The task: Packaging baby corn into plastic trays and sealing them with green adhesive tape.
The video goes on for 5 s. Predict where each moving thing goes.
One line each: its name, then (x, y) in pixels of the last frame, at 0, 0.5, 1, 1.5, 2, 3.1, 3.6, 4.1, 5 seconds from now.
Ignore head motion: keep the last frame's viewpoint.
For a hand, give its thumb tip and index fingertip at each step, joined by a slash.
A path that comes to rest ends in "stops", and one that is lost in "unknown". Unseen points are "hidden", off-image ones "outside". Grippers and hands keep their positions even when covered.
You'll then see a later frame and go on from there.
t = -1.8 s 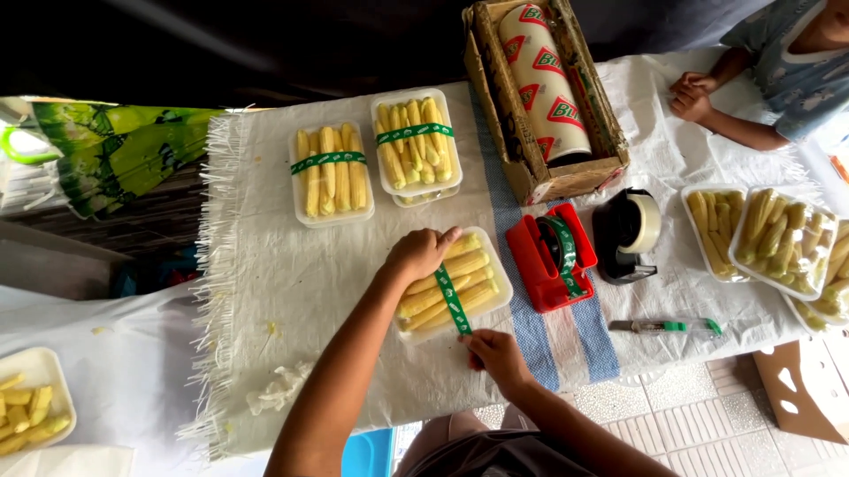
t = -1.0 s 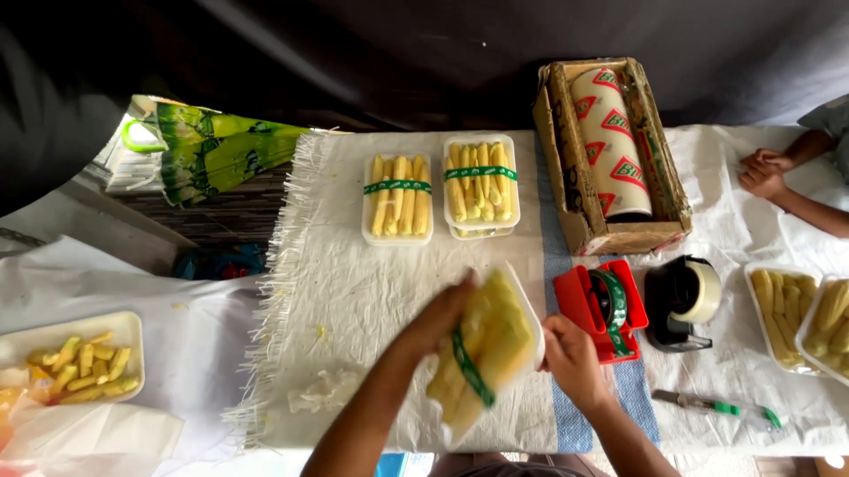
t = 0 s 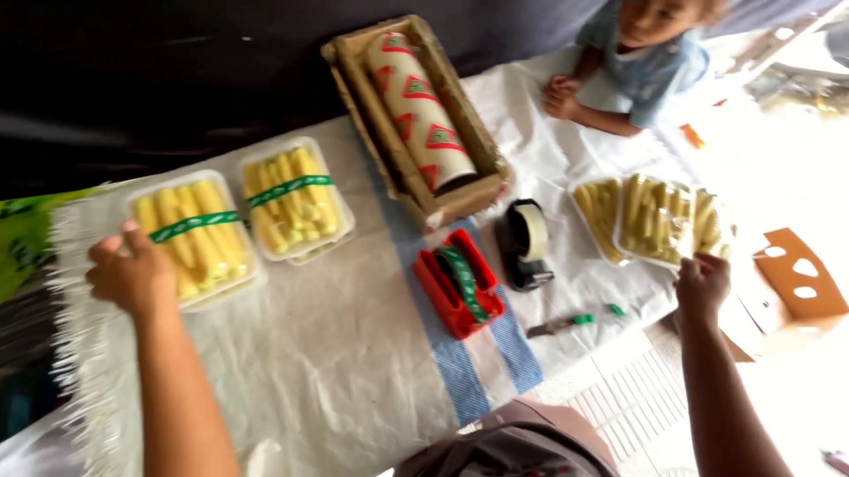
wrapped tray of baby corn: (658, 220) (668, 206) (438, 339) (357, 334) (366, 331) stops
strip of green tape: (194, 224) (183, 224) (174, 229) stops
strip of green tape: hidden hidden hidden hidden hidden (529, 381) (522, 390) (379, 342) (381, 342)
left hand: (126, 224)/(118, 243) (224, 294)/(224, 287) (314, 323)/(361, 305) (292, 362)/(321, 349) (402, 344)/(388, 333) (495, 319)/(506, 316) (487, 333)/(488, 323) (342, 298)/(338, 297) (360, 276)/(345, 303)
right hand: (689, 258)/(697, 252) (688, 226)/(687, 226) (500, 288)/(495, 301) (502, 280)/(500, 283) (470, 299)/(472, 301) (566, 436)/(561, 451) (557, 431)/(557, 448) (422, 388)/(420, 398) (409, 376)/(410, 390)

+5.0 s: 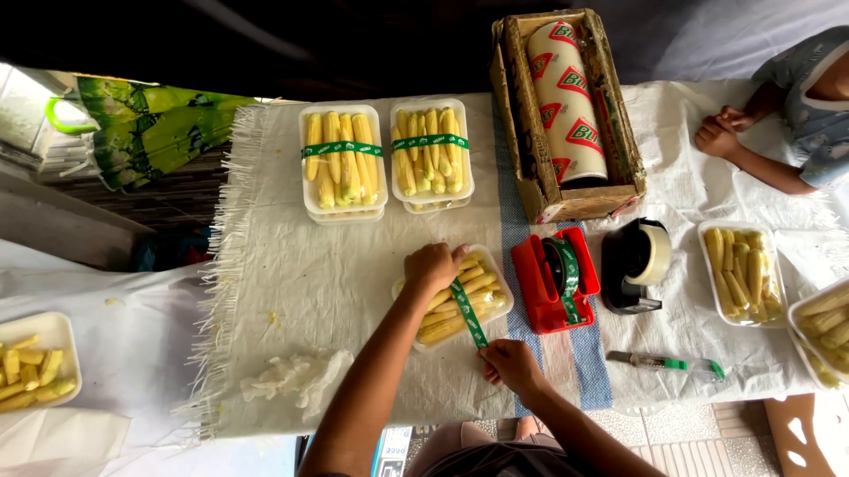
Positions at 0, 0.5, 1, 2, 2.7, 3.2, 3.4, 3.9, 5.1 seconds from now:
wrapped tray of baby corn: (458, 297) (460, 310) (478, 381) (432, 135) (409, 137) (425, 129) (429, 130) (408, 111) (360, 154)
wrapped tray of baby corn: (825, 327) (825, 327) (825, 327) (825, 327) outside outside outside (575, 265) (450, 293)
strip of green tape: (467, 311) (462, 318) (466, 395) (435, 122) (407, 124) (420, 117) (426, 118) (406, 96) (360, 143)
left hand: (469, 245)/(445, 265) (465, 251)/(438, 285) (500, 307)/(498, 348) (386, 93)/(382, 126) (391, 118)/(375, 134) (418, 139)/(401, 148) (427, 135)/(398, 140) (394, 119)/(383, 120) (338, 162)/(314, 151)
right hand: (483, 352)/(480, 365) (485, 352)/(481, 364) (502, 344)/(502, 364) (676, 360)/(666, 362) outside/(835, 343) outside outside (630, 314)/(600, 304) (502, 328)/(503, 311)

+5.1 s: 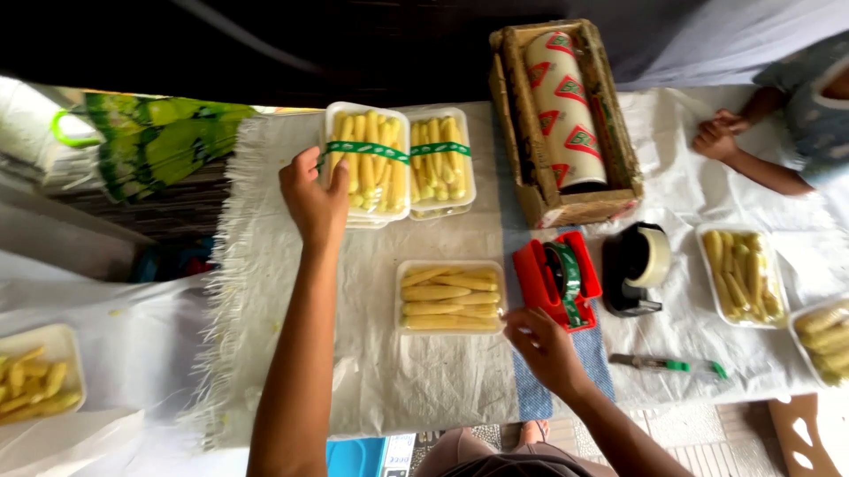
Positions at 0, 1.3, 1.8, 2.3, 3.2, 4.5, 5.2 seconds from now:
wrapped tray of baby corn: (451, 297) (451, 297) (451, 297) (451, 297) (451, 297) (497, 350) (487, 165)
strip of green tape: hidden (612, 403) (614, 414) (502, 349) (465, 302) (488, 360) (487, 150)
left hand: (348, 168)/(324, 157) (599, 332)/(606, 339) (585, 330)/(585, 353) (494, 283)/(493, 271) (467, 243)/(461, 239) (503, 282)/(504, 305) (375, 147)/(326, 140)
right hand: (510, 329)/(510, 313) outside outside (517, 410)/(520, 432) (468, 360)/(464, 374) (525, 326)/(518, 313) (509, 168)/(508, 183)

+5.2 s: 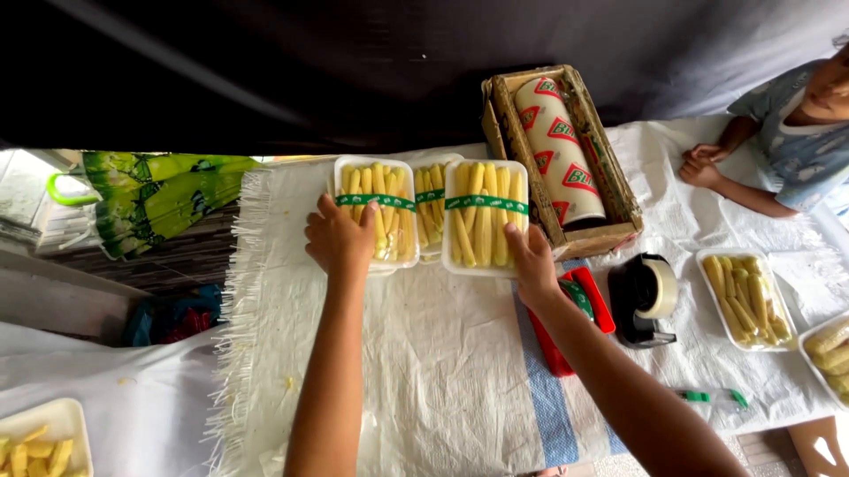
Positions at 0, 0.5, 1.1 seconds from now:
wrapped tray of baby corn: (375, 209) (372, 208) (355, 204)
wrapped tray of baby corn: (486, 216) (456, 189) (434, 193)
strip of green tape: (375, 200) (373, 199) (355, 194)
strip of green tape: (486, 203) (453, 176) (432, 182)
left hand: (375, 206)/(326, 201) (338, 199)/(333, 222) (329, 199)/(319, 220)
right hand: (508, 220)/(507, 233) (470, 180)/(472, 198) (448, 197)/(470, 199)

